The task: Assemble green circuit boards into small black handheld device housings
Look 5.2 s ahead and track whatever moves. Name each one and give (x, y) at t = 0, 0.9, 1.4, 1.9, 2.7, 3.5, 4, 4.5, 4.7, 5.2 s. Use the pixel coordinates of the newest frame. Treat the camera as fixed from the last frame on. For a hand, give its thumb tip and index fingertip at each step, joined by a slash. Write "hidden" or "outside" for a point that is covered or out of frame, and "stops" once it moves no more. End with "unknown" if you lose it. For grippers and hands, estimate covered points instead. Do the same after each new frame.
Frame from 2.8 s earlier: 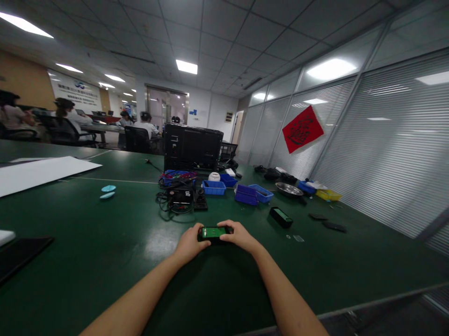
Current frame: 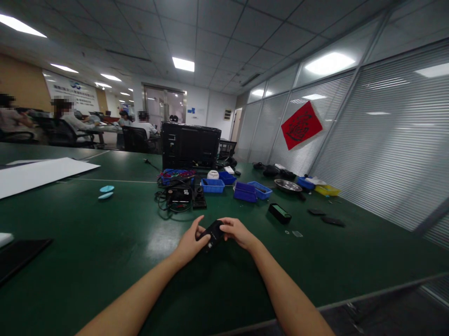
black handheld device housing: (213, 233) (216, 234) (217, 233) (200, 226) (132, 224) (87, 222) (99, 223) (122, 227) (133, 227) (184, 224)
left hand: (207, 235)/(204, 216) (214, 249)/(213, 225) (212, 245)/(212, 226) (196, 237)/(193, 221) (130, 233)/(122, 220) (93, 223)/(67, 217) (100, 229)/(89, 222) (125, 233)/(117, 222) (135, 234)/(127, 222) (187, 234)/(178, 218)
right hand: (220, 229)/(217, 224) (224, 217)/(225, 227) (225, 217)/(224, 228) (238, 210)/(234, 217) (237, 214)/(234, 219) (249, 218)/(247, 211) (245, 218)/(244, 212) (242, 219)/(238, 214) (239, 220)/(235, 216) (235, 221)/(231, 218)

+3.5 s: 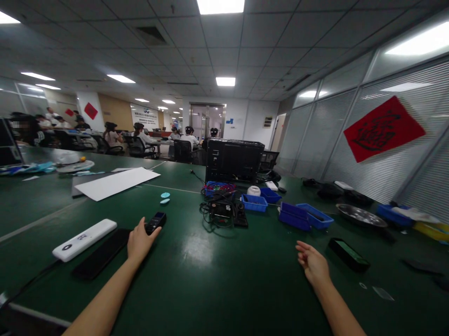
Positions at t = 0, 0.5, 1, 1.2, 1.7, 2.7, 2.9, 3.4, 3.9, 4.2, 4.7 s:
black handheld device housing: (155, 224) (162, 226) (177, 234) (185, 236) (227, 242) (280, 243) (294, 245) (296, 245) (305, 247) (306, 248) (304, 255)
left hand: (159, 226)/(144, 218) (163, 231)/(155, 224) (179, 240)/(173, 229) (187, 243)/(180, 230) (230, 254)/(221, 235) (255, 274)/(259, 267) stops
right hand: (301, 252)/(299, 243) (296, 251)/(294, 243) (292, 252)/(287, 244) (288, 252)/(283, 245) (284, 253)/(277, 247) (281, 251)/(289, 237) (293, 252)/(304, 242) (293, 250)/(304, 241) (299, 248)/(313, 244) (302, 251)/(314, 242) (306, 247)/(305, 245)

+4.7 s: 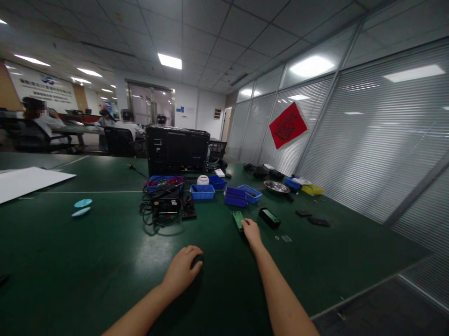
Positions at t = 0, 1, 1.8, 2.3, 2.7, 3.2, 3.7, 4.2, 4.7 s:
black handheld device housing: (242, 228) (238, 224) (236, 223) (230, 222) (239, 223) (237, 225) (241, 224) (250, 214) (231, 218)
right hand: (243, 220)/(243, 219) (238, 224)/(245, 218) (240, 226)/(243, 217) (233, 229)/(235, 219) (240, 222)/(246, 220) (242, 221)/(243, 220) (247, 219)/(246, 221) (247, 218)/(253, 214) (230, 223)/(233, 212)

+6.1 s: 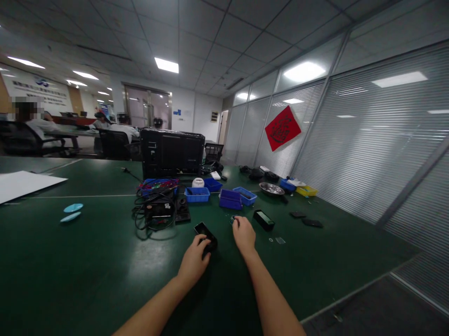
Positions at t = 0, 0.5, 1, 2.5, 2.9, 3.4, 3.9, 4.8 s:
black handheld device housing: (206, 236) (202, 242) (203, 243) (214, 249) (211, 248) (210, 247) (211, 242) (220, 229)
green circuit board: (234, 219) (228, 226) (225, 227) (225, 219) (211, 237) (210, 240) (211, 238) (214, 230)
left hand: (208, 254)/(212, 243) (209, 255)/(212, 253) (203, 242)/(194, 227) (207, 258)/(205, 237) (205, 255)/(203, 236) (206, 255)/(204, 236) (199, 247)/(198, 231) (200, 247)/(202, 234)
right hand: (236, 221)/(234, 218) (232, 224)/(234, 223) (226, 230)/(229, 228) (230, 225)/(229, 217) (220, 243)/(216, 231) (218, 247)/(213, 235) (216, 248)/(214, 235) (223, 237)/(226, 228)

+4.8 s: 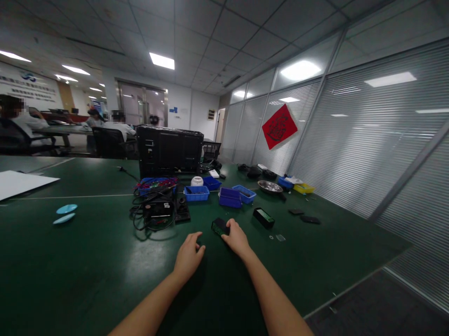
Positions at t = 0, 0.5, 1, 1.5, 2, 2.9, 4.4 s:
black handheld device housing: (221, 228) (222, 228) (230, 223) (224, 224) (224, 225) (195, 234) (129, 246)
left hand: (202, 247)/(203, 233) (202, 247)/(203, 234) (202, 247)/(203, 234) (202, 247)/(203, 234) (202, 247)/(203, 234) (200, 239)/(196, 228) (132, 254)/(130, 238)
right hand: (224, 236)/(227, 227) (225, 234)/(228, 227) (233, 231)/(235, 222) (224, 233)/(227, 223) (224, 228)/(230, 220) (201, 250)/(197, 232) (213, 226)/(211, 232)

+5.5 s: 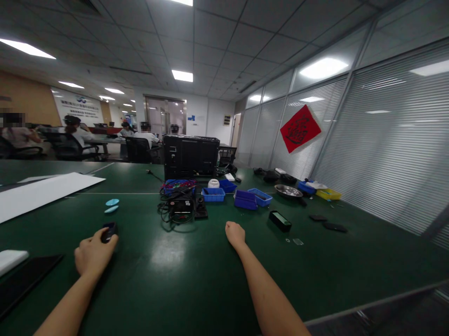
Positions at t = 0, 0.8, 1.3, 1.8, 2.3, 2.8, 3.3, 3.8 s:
black handheld device housing: (109, 233) (144, 233) (145, 234) (157, 236) (184, 234) (218, 235) (236, 223) (256, 205)
left hand: (114, 232)/(103, 230) (146, 232)/(137, 228) (148, 234)/(139, 231) (159, 238)/(154, 234) (190, 240)/(185, 232) (219, 250)/(217, 231) (218, 251)/(221, 240) (219, 250)/(222, 243)
right hand: (229, 225)/(226, 231) (217, 232)/(210, 229) (202, 243)/(197, 244) (202, 243)/(196, 244) (203, 243)/(198, 243) (221, 224)/(224, 228) (235, 226)/(241, 226) (253, 205)/(255, 206)

